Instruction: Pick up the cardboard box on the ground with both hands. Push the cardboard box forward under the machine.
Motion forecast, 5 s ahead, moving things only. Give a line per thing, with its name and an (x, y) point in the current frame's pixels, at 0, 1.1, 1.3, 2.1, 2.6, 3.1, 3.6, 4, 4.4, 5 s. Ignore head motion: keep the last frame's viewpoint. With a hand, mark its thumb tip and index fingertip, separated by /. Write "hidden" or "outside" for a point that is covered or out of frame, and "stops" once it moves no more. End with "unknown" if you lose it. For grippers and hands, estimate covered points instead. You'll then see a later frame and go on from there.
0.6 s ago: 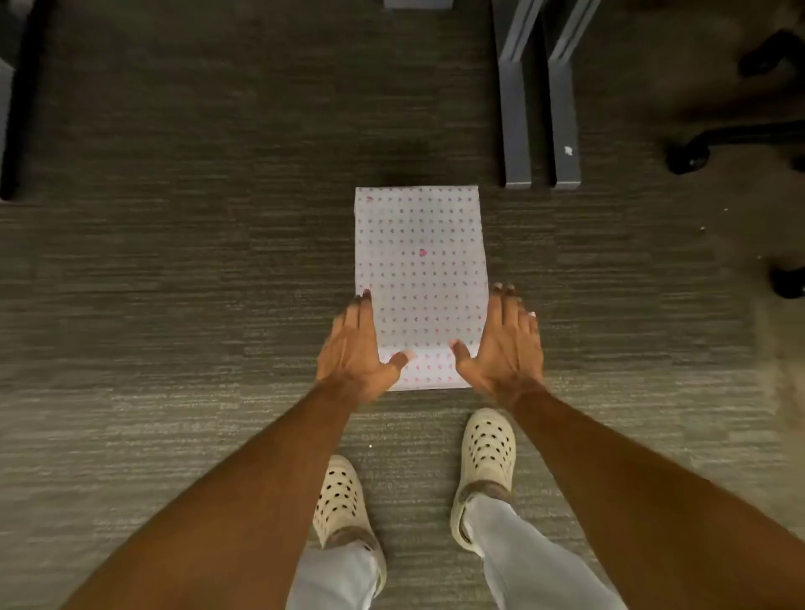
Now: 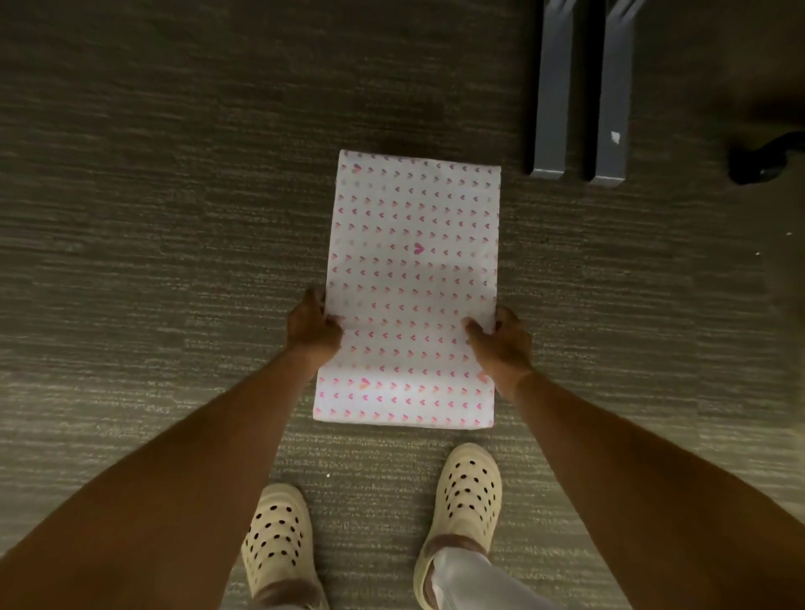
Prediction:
white box with pink heart pattern: (410, 289) (407, 128) (406, 87) (413, 69) (413, 68) (413, 68) (413, 68) (413, 68) (412, 71) (420, 67)
left hand: (331, 316)/(324, 297) (326, 129)/(319, 116) (331, 92)/(323, 80) (345, 57)/(340, 53) (385, 64)/outside (404, 53)/outside (406, 59)/outside (396, 67)/outside (357, 75)/(333, 44) (347, 58)/(347, 60)
right hand: (464, 316)/(481, 309) (469, 138)/(485, 138) (464, 93)/(483, 95) (469, 61)/(486, 62) (439, 69)/(489, 4) (432, 47)/outside (432, 49)/outside (436, 55)/outside (455, 71)/(484, 41) (471, 63)/(488, 62)

